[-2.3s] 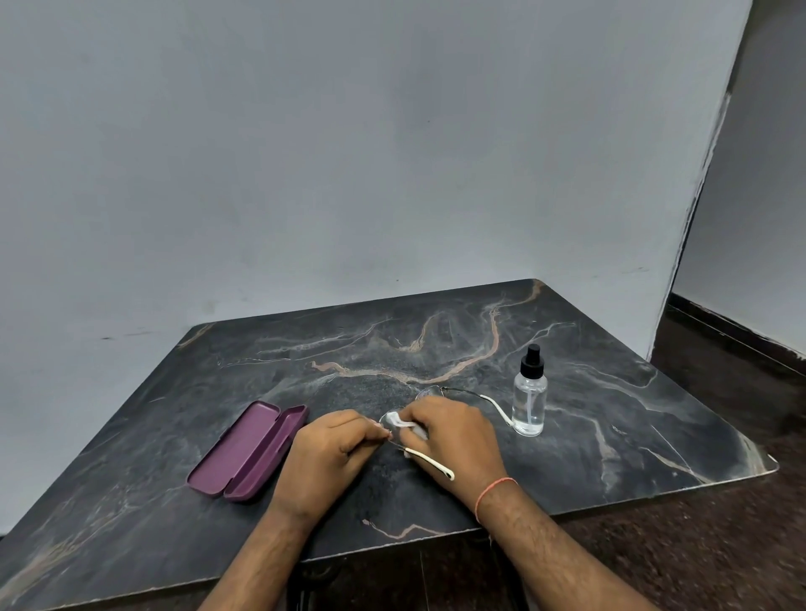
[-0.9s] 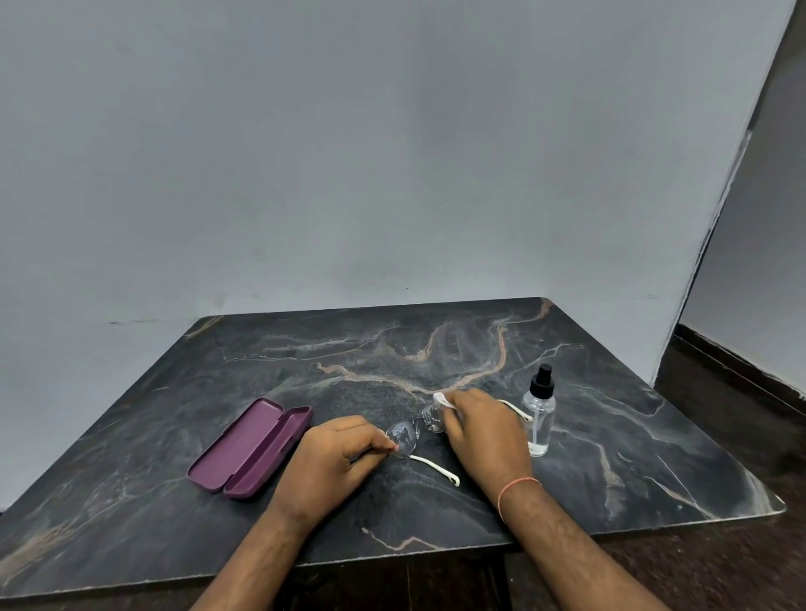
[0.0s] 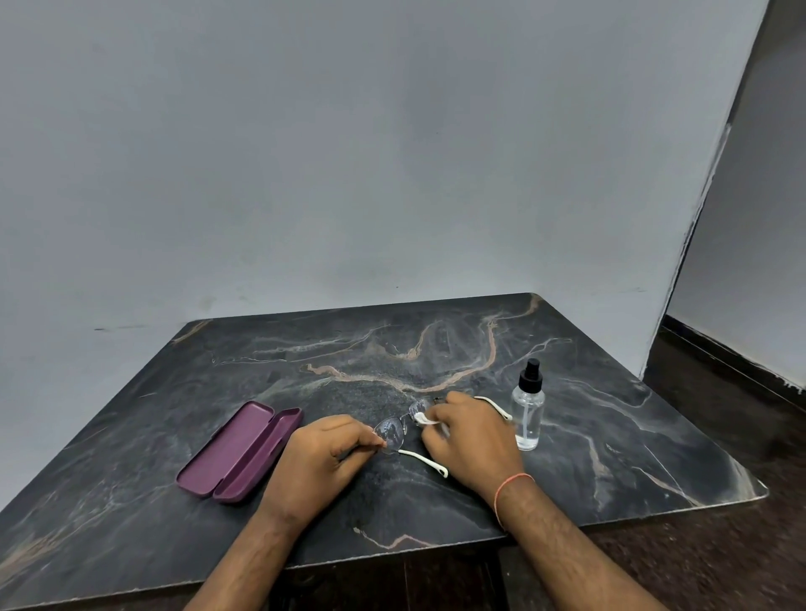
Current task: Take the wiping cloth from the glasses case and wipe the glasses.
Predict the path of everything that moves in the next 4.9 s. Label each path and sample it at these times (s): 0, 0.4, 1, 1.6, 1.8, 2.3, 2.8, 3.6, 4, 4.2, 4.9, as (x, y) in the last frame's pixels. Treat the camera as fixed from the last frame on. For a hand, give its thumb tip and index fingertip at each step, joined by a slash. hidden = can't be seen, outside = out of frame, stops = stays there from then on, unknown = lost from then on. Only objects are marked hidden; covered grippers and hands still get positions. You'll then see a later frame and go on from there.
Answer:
white wiping cloth: (424, 418) (423, 422) (435, 402) (419, 410) (432, 411) (418, 411) (419, 408) (420, 415) (427, 403) (416, 411) (428, 401)
right hand: (430, 422)/(432, 422) (428, 424)/(430, 421) (441, 405)/(450, 412) (421, 410)/(419, 407) (432, 409)/(454, 425) (421, 411)/(421, 407) (424, 407)/(425, 405) (420, 410)/(421, 402) (432, 403)/(435, 400) (418, 409)/(424, 407) (432, 402)/(440, 410)

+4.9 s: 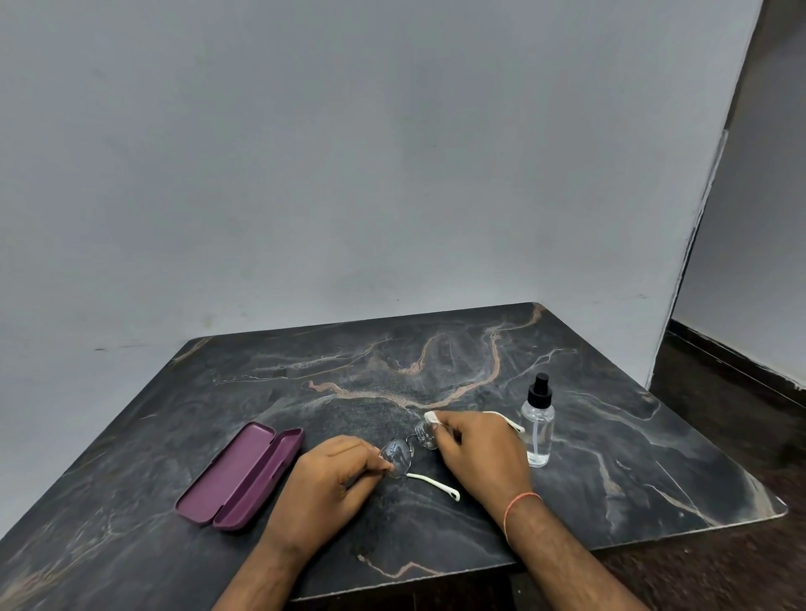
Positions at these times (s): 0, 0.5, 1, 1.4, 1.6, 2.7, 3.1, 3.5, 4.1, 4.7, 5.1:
wire-rimmed glasses with white temple tips: (412, 442) (406, 436) (392, 416) (420, 396) (431, 398) (427, 413) (424, 408) (420, 419) (418, 423) (411, 417) (400, 420)
white wiping cloth: (432, 418) (428, 439) (428, 436) (434, 419) (439, 416) (441, 413) (449, 417) (440, 423) (434, 422) (433, 414) (408, 409)
left hand: (384, 468)/(384, 471) (379, 465)/(381, 464) (362, 442)/(359, 440) (384, 422)/(374, 417) (394, 423)/(384, 414) (402, 429)/(391, 404) (313, 432)/(290, 394) (382, 437)/(397, 425) (394, 439)/(395, 454) (381, 424)/(383, 449) (378, 424)/(387, 441)
right hand: (435, 420)/(444, 427) (436, 437)/(444, 441) (425, 436)/(421, 436) (429, 417)/(429, 421) (433, 411)/(431, 416) (436, 413)/(435, 410) (443, 413)/(443, 409) (435, 419)/(438, 412) (428, 424)/(430, 416) (437, 415)/(436, 400) (410, 427)/(401, 405)

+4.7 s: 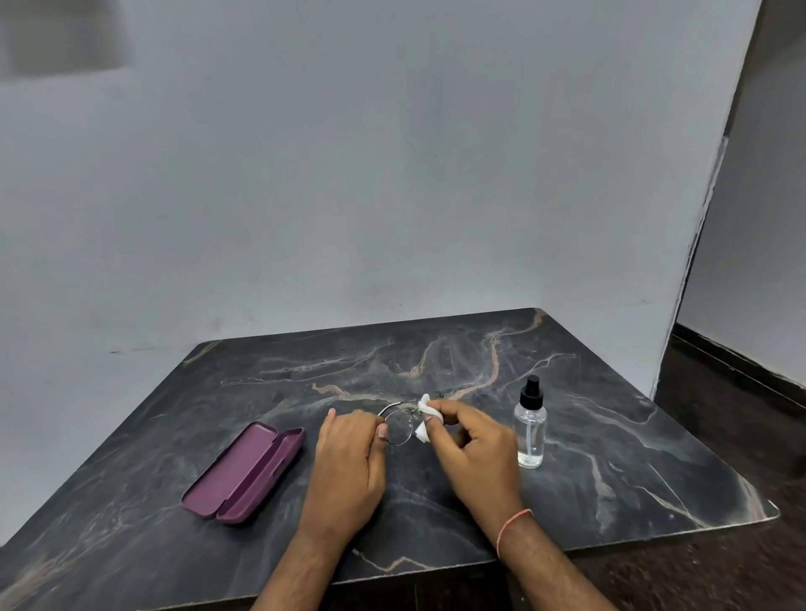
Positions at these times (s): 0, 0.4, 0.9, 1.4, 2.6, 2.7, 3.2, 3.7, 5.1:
wire-rimmed glasses with white temple tips: (405, 417) (395, 419) (394, 419) (394, 420) (397, 399) (392, 407) (393, 410) (397, 416) (403, 419)
white wiping cloth: (427, 415) (402, 409) (406, 405) (404, 408) (399, 421) (403, 416) (405, 409) (411, 405) (426, 402)
left hand: (377, 424)/(378, 447) (374, 423)/(382, 440) (377, 425)/(385, 441) (377, 422)/(383, 441) (363, 414)/(375, 431) (364, 415)/(375, 432) (374, 421)/(384, 437) (380, 425)/(388, 441) (376, 429)/(380, 447)
right hand: (431, 415)/(430, 401) (404, 426)/(396, 406) (411, 425)/(403, 403) (407, 428)/(397, 406) (406, 439)/(398, 422) (409, 433)/(402, 415) (409, 430)/(404, 407) (414, 425)/(406, 403) (428, 415)/(422, 402)

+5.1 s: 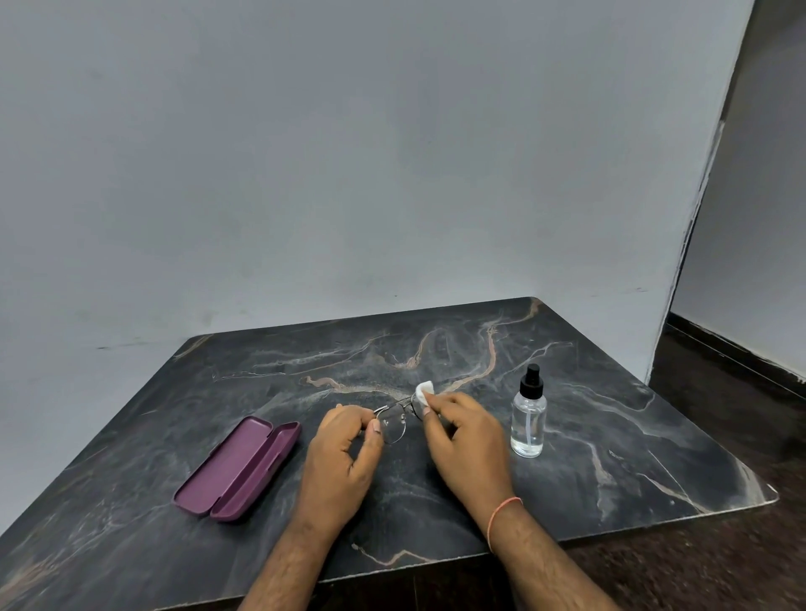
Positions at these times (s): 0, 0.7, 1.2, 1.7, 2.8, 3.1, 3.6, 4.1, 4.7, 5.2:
white wiping cloth: (424, 393) (427, 392) (424, 394) (429, 398) (425, 400) (429, 403) (431, 404) (427, 406) (418, 419) (427, 410)
right hand: (426, 407)/(420, 394) (428, 403)/(423, 393) (424, 400)/(419, 394) (430, 405)/(424, 401) (425, 408)/(420, 406) (430, 407)/(424, 408) (429, 402)/(424, 413) (425, 408)/(421, 410) (415, 414)/(415, 421) (424, 407)/(423, 416)

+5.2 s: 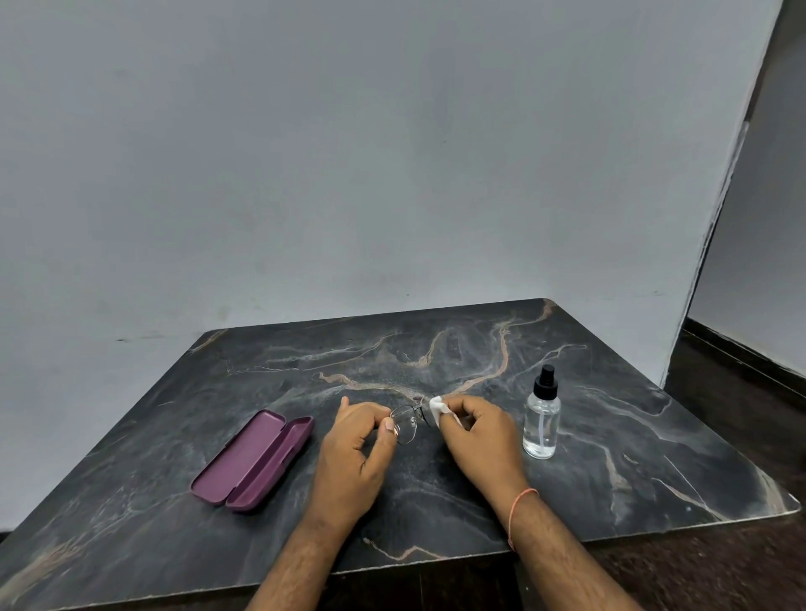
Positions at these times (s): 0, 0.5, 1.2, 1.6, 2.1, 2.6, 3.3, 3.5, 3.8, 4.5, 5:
wire-rimmed glasses with white temple tips: (413, 416) (416, 420) (415, 416) (419, 417) (416, 414) (416, 416) (416, 419) (419, 418) (416, 417) (436, 421) (419, 458)
white wiping cloth: (440, 408) (442, 408) (436, 401) (433, 409) (430, 410) (437, 399) (430, 418) (443, 408) (435, 420) (457, 407) (449, 418)
left hand: (388, 419)/(395, 432) (390, 420)/(394, 437) (388, 418)/(394, 436) (389, 419)/(394, 438) (385, 415)/(391, 433) (387, 417)/(394, 435) (390, 419)/(395, 436) (389, 419)/(394, 437) (386, 418)/(392, 435) (397, 425)/(404, 432) (371, 454)/(381, 447)
right hand: (436, 405)/(435, 414) (444, 411)/(439, 415) (435, 405)/(431, 404) (432, 410)/(432, 414) (436, 419)/(428, 415) (441, 411)/(433, 401) (428, 410)/(430, 421) (439, 402)/(437, 411) (433, 419)/(435, 430) (456, 397)/(455, 387) (453, 411)/(452, 402)

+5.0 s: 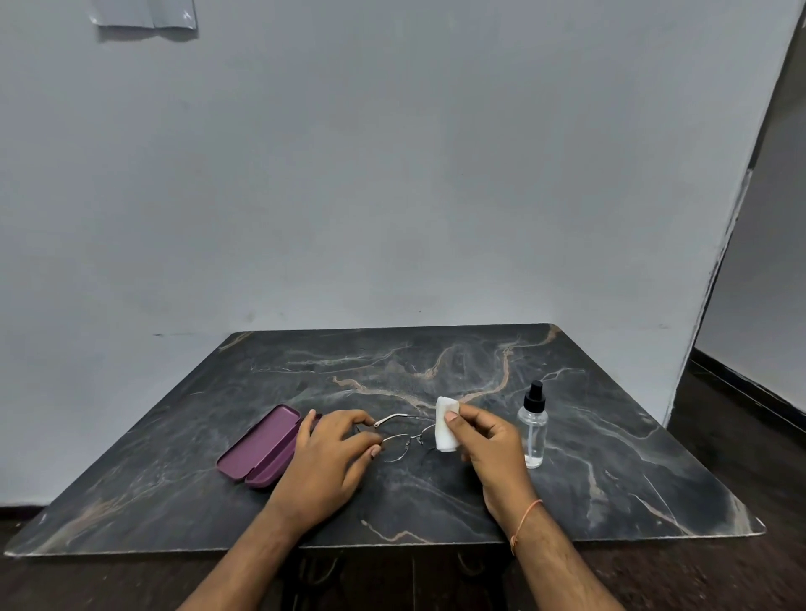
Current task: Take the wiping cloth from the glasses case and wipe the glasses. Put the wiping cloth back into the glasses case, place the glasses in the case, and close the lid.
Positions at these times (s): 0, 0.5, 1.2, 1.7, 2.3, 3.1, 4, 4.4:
white wiping cloth: (446, 423) (435, 433) (377, 436) (374, 432) (373, 434) (348, 492) (278, 408) (276, 420)
left hand: (374, 447)/(383, 444) (373, 451)/(382, 433) (376, 459)/(380, 416) (364, 436)/(380, 436) (336, 426)/(341, 453) (334, 436)/(330, 467) (241, 416)/(250, 439) (243, 440)/(248, 464)
right hand: (449, 417)/(449, 409) (436, 424)/(436, 418) (388, 452)/(383, 409) (366, 452)/(380, 410) (408, 442)/(393, 422) (328, 471)/(326, 461) (289, 392)/(291, 396) (292, 400)/(299, 401)

